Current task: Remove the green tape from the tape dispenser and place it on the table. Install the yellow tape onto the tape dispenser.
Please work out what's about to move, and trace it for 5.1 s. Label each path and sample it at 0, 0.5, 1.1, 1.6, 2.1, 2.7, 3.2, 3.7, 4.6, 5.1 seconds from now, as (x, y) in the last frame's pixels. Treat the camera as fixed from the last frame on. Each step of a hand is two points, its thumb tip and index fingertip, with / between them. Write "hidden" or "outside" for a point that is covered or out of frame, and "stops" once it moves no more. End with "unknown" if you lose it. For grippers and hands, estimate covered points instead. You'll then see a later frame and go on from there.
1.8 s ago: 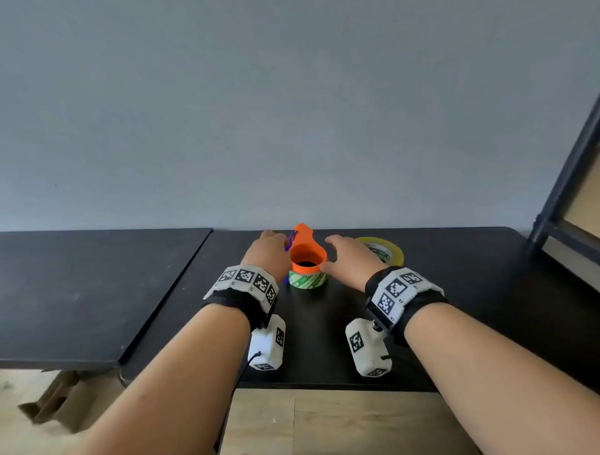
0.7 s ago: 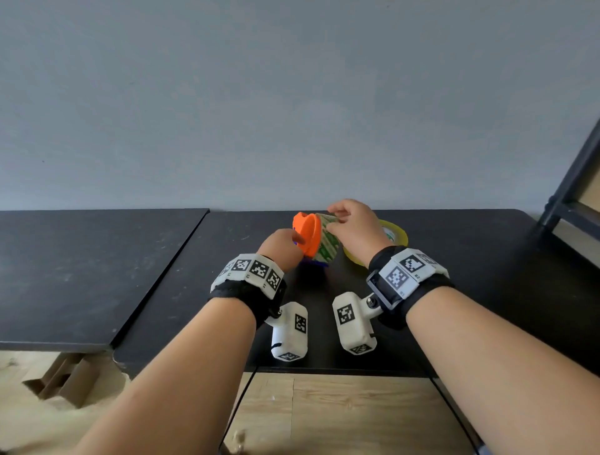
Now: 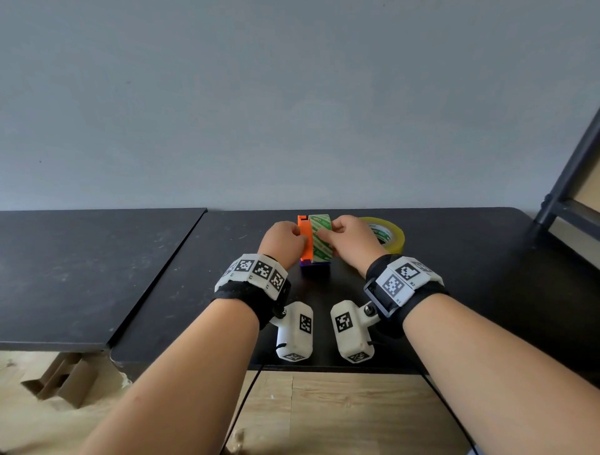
orange and blue tape dispenser: (307, 241) (291, 225) (288, 241) (280, 240) (280, 240) (273, 232) (277, 233) (313, 231) (299, 246) (307, 244)
green printed tape roll: (321, 237) (322, 233) (326, 225) (416, 215) (434, 254) (447, 256) stops
yellow tape roll: (383, 235) (383, 235) (383, 235) (383, 235) (383, 235) (361, 241) (379, 239) (377, 240) stops
left hand: (303, 237)/(305, 246) (281, 218)/(281, 221) (292, 241)/(299, 236) (365, 231)/(377, 220) (379, 239)/(390, 230) (303, 245)/(306, 232) (295, 241)/(299, 230) (275, 215)/(276, 221) (304, 250)/(273, 231) (310, 261)/(283, 228)
right hand: (316, 229)/(323, 235) (320, 223)/(325, 222) (326, 222)/(329, 217) (424, 221)/(418, 212) (446, 257)/(437, 250) (373, 236)/(366, 231) (346, 247)/(345, 227) (333, 241)/(342, 231) (323, 248)/(324, 236) (355, 232)/(352, 226)

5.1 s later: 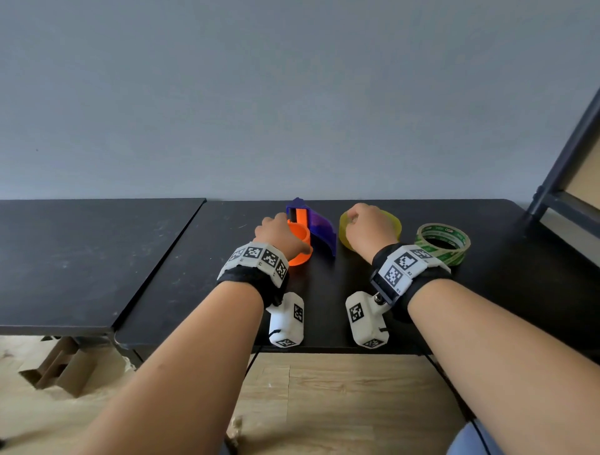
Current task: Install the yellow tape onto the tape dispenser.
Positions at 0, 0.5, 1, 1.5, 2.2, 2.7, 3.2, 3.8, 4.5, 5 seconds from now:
orange and blue tape dispenser: (306, 233) (309, 231) (311, 235) (294, 241) (294, 234) (296, 230) (296, 229) (311, 220) (336, 231) (337, 217)
yellow tape roll: (370, 230) (367, 229) (344, 189) (293, 201) (292, 234) (292, 244) (288, 246) (306, 228) (334, 214) (337, 202)
left hand: (309, 249)/(282, 217) (308, 248)/(289, 221) (303, 193)/(292, 189) (283, 209)/(275, 222) (276, 223)/(266, 239) (271, 234)/(263, 251) (258, 240)/(260, 255) (277, 211)/(278, 231) (327, 207)/(331, 211) (337, 200)/(338, 200)
right hand: (353, 220)/(350, 215) (370, 236)/(362, 235) (355, 210)/(338, 199) (318, 222)/(297, 210) (305, 243)/(307, 232) (305, 249)/(301, 244) (292, 259)/(286, 243) (308, 235)/(305, 216) (340, 212)/(339, 214) (343, 193)/(341, 201)

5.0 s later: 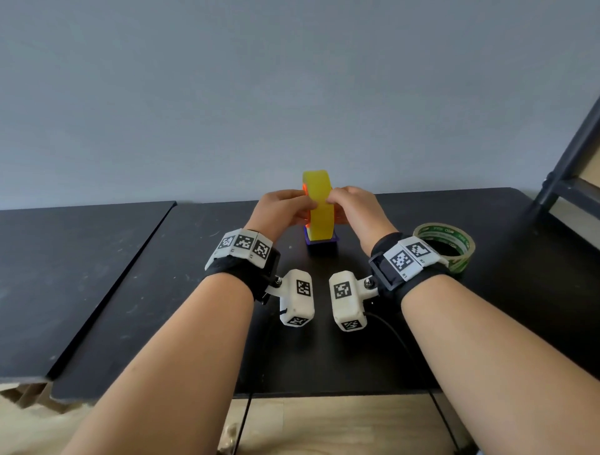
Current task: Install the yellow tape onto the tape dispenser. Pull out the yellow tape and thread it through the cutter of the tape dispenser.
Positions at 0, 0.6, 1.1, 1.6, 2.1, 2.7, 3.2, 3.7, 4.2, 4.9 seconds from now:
left hand: (318, 204)/(320, 202) (313, 194)/(314, 195) (316, 191)/(315, 195) (311, 184)/(311, 200) (318, 196)/(316, 198) (317, 196)/(315, 198) (312, 190)/(313, 197) (317, 198)/(315, 197) (310, 187)/(310, 200) (313, 197)/(313, 200)

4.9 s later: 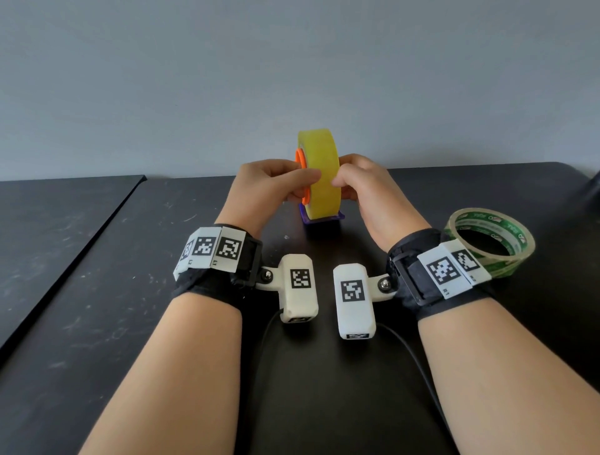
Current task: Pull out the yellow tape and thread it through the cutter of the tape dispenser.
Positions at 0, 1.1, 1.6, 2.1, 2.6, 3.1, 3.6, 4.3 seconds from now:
left hand: (318, 171)/(316, 175) (310, 150)/(307, 182) (313, 151)/(309, 181) (316, 168)/(313, 180) (314, 162)/(311, 179) (311, 155)/(307, 179) (310, 152)/(305, 180) (307, 147)/(303, 180)

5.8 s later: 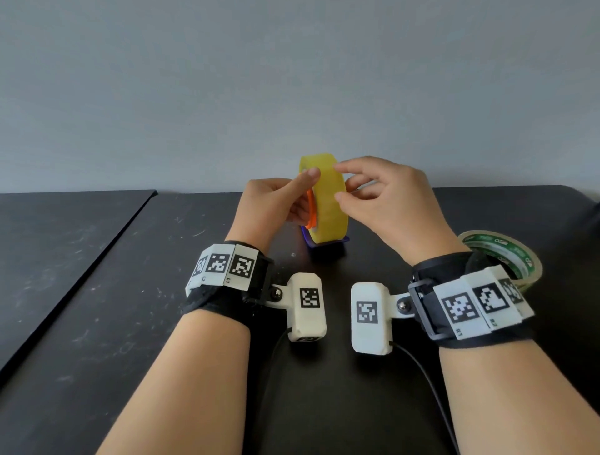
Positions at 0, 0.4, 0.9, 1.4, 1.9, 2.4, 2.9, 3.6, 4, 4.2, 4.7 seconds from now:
orange and blue tape dispenser: (318, 220) (320, 220) (319, 221) (320, 238) (329, 262) (332, 265) stops
yellow tape roll: (325, 198) (327, 197) (326, 198) (325, 210) (330, 234) (338, 236) (334, 236) (334, 237) (337, 237) stops
left hand: (316, 167)/(310, 202) (319, 168)/(313, 203) (319, 168)/(317, 202) (313, 173)/(301, 207) (328, 224)/(329, 188) (331, 212)/(344, 186) (328, 249)/(321, 186) (329, 233)/(317, 182) (331, 226)/(331, 183) (331, 216)/(328, 179) (335, 212)/(330, 177)
right hand: (338, 191)/(332, 165) (345, 181)/(339, 169) (345, 189)/(333, 176) (335, 215)/(320, 206) (338, 235)/(323, 223) (349, 248)/(331, 234) (348, 239)/(335, 245) (345, 245)/(330, 238) (349, 260)/(330, 246) (345, 252)/(326, 247) (346, 228)/(340, 238)

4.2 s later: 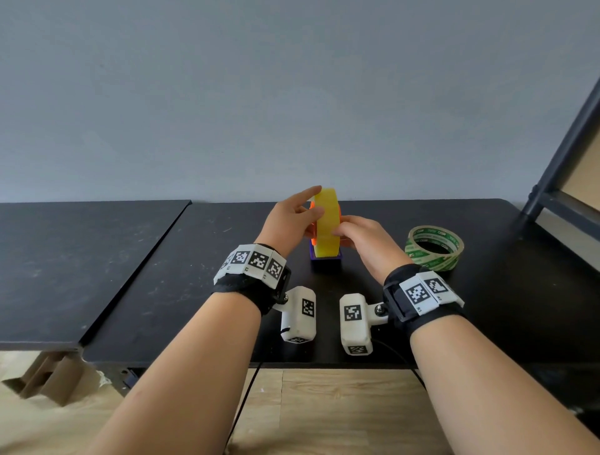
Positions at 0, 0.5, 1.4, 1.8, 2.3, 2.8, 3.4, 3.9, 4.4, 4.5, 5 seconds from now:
orange and blue tape dispenser: (323, 240) (324, 239) (325, 240) (324, 240) (324, 240) (324, 241) (324, 244) (324, 245) (323, 245) (323, 245) (324, 204)
left hand: (322, 209)/(321, 187) (325, 206)/(322, 186) (323, 199)/(321, 184) (324, 197)/(318, 183) (314, 194)/(318, 188) (319, 221)/(322, 220) (314, 201)/(316, 204) (312, 199)/(308, 201) (317, 206)/(320, 217) (317, 207)/(321, 216) (315, 224)/(322, 226)
right hand: (331, 230)/(319, 228) (332, 217)/(328, 224) (335, 209)/(326, 223) (336, 232)/(325, 228) (328, 224)/(322, 228) (326, 227)/(321, 226) (326, 229)/(321, 226) (335, 209)/(330, 206) (337, 213)/(335, 218) (338, 212)/(335, 218) (338, 195)/(333, 197)

